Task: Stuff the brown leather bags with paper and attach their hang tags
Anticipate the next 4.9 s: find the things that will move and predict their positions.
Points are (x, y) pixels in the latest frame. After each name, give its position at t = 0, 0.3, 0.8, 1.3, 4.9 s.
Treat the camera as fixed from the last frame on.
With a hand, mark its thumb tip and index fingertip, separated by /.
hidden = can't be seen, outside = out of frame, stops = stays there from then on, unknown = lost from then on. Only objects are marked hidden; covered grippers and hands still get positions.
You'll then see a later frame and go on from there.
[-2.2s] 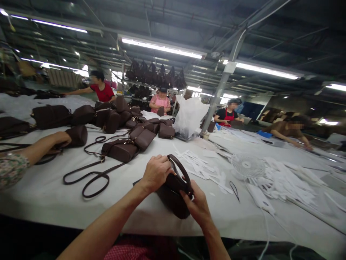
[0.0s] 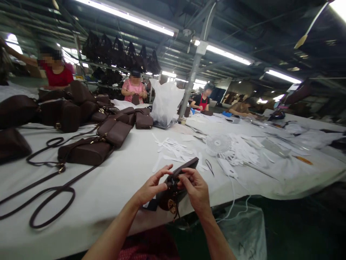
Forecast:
left hand: (169, 187)/(173, 175) (175, 182)/(178, 175) (177, 182)/(180, 176) (174, 182)/(176, 169) unknown
right hand: (181, 176)/(181, 171) (180, 173)/(181, 173) (185, 172)/(182, 163) (179, 174)/(179, 173) unknown

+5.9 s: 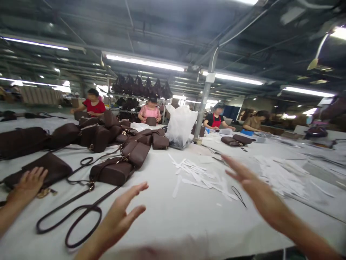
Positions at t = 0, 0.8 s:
left hand: (136, 211)/(141, 188) (183, 169)/(174, 160)

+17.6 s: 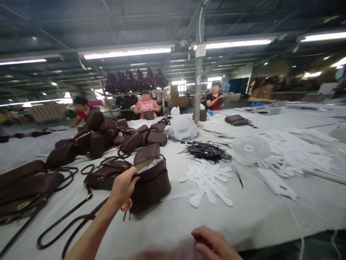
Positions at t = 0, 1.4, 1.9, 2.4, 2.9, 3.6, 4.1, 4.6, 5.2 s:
black hang tag with cord: hidden hidden hidden (185, 149) (172, 171) (143, 243) (136, 193) stops

